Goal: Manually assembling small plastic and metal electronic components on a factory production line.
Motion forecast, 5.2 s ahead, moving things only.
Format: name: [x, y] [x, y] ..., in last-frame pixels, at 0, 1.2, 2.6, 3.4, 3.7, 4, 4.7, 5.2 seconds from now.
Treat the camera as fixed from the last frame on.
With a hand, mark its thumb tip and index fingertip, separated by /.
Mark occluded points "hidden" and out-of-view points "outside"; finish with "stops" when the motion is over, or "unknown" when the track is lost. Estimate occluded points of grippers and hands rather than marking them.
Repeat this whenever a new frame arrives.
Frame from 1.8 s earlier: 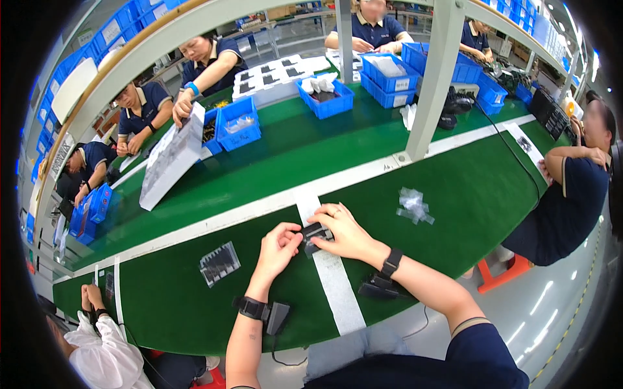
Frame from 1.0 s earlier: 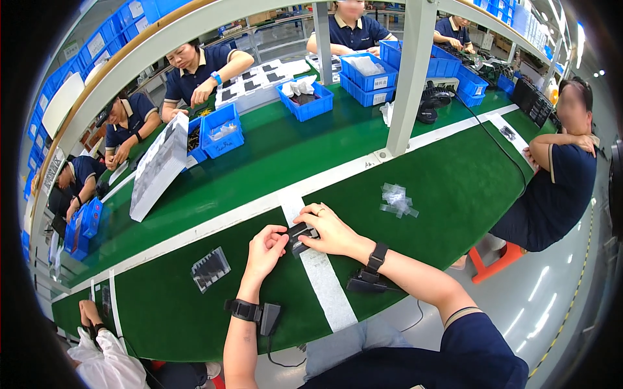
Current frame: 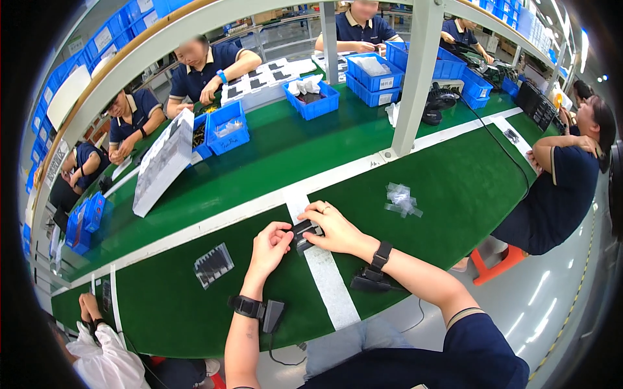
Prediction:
black adhesive pieces on clear film: [307, 234] [307, 229] [305, 228] [302, 225] [298, 225] stops
right hand: [307, 236]/[301, 218] [311, 228]/[306, 208] [311, 230]/[306, 210] [309, 223]/[306, 213] [308, 227]/[303, 215] [307, 229]/[301, 214] [308, 228]/[298, 201] [308, 234]/[295, 208]

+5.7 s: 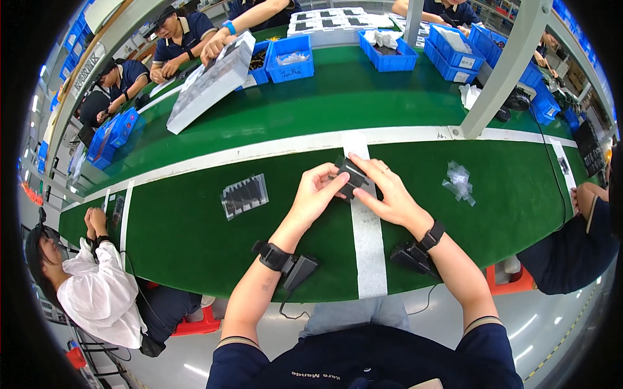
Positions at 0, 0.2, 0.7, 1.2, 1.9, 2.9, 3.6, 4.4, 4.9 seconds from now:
black adhesive pieces on clear film: [352, 179] [355, 184] [355, 177] [354, 192] [347, 186] [348, 185] [349, 184] [347, 218] [347, 218]
left hand: [347, 175]/[347, 179] [346, 181]/[346, 181] [349, 177]/[350, 177] [353, 190]/[349, 177] [346, 193]/[342, 172] [345, 191]/[339, 167] [343, 178]/[339, 165] outside outside
right hand: [358, 191]/[353, 154] [358, 200]/[351, 162] [366, 181]/[362, 150] [364, 185]/[364, 153] [367, 183]/[365, 154] [368, 180]/[364, 164] [374, 177]/[372, 164] [441, 347]/[527, 239] unknown

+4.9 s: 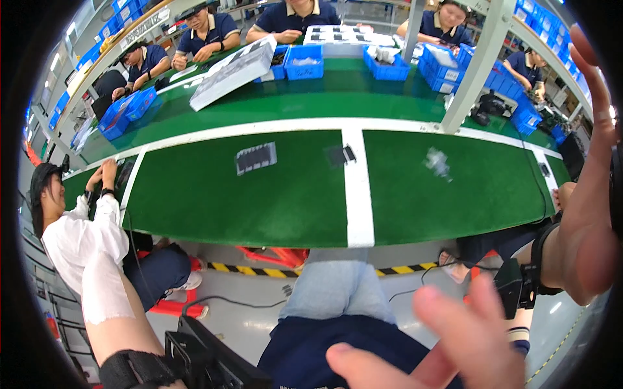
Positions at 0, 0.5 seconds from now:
left hand: [361, 347]/[355, 315] [435, 345]/[440, 321]

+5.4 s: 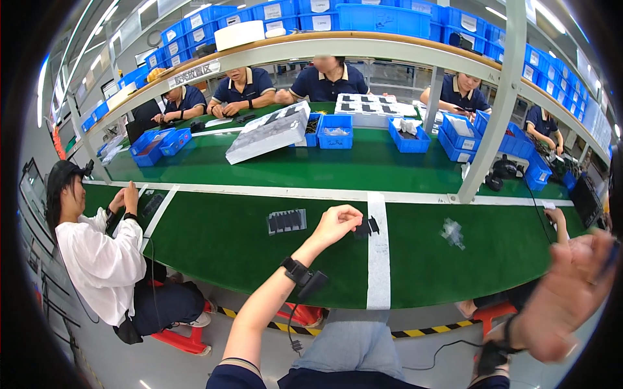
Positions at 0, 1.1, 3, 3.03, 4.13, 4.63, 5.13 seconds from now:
left hand: [354, 221]/[355, 218] [346, 230]/[345, 228] [349, 238]/[347, 221] [349, 238]/[347, 221] [351, 232]/[352, 214] [354, 230]/[354, 209] [355, 227]/[356, 216]
right hand: [534, 311]/[571, 217] [366, 240]/[365, 216] [372, 232]/[374, 212] [373, 231]/[376, 211] [368, 232]/[369, 207] [367, 229]/[364, 217] [362, 232]/[363, 217]

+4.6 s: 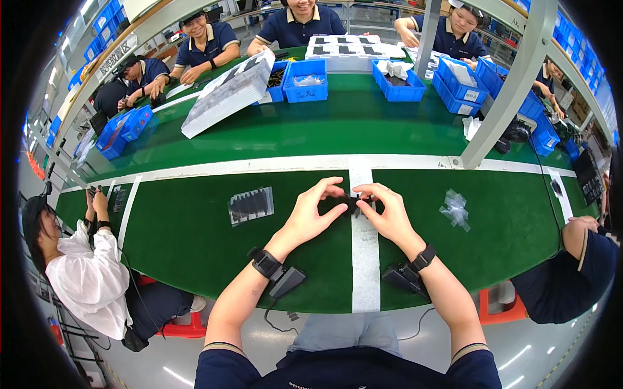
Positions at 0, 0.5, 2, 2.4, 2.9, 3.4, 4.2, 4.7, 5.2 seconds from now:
black adhesive pieces on clear film: [354, 203] [352, 203] [348, 206] [347, 206] [343, 200] [344, 195] [347, 203] [344, 205] [347, 209]
left hand: [343, 206]/[342, 179] [343, 203]/[345, 188] [341, 207]/[343, 188] [341, 208]/[340, 196] [338, 199]/[335, 189] [337, 198]/[334, 194] [344, 208]/[341, 195] [346, 212]/[339, 187] [341, 205]/[341, 186]
right hand: [360, 204]/[355, 190] [353, 210]/[354, 189] [350, 206]/[349, 176] [349, 204]/[350, 177] [371, 186]/[369, 174] [367, 192]/[364, 171] [358, 205]/[357, 171] [357, 206]/[356, 175] [356, 206]/[354, 182]

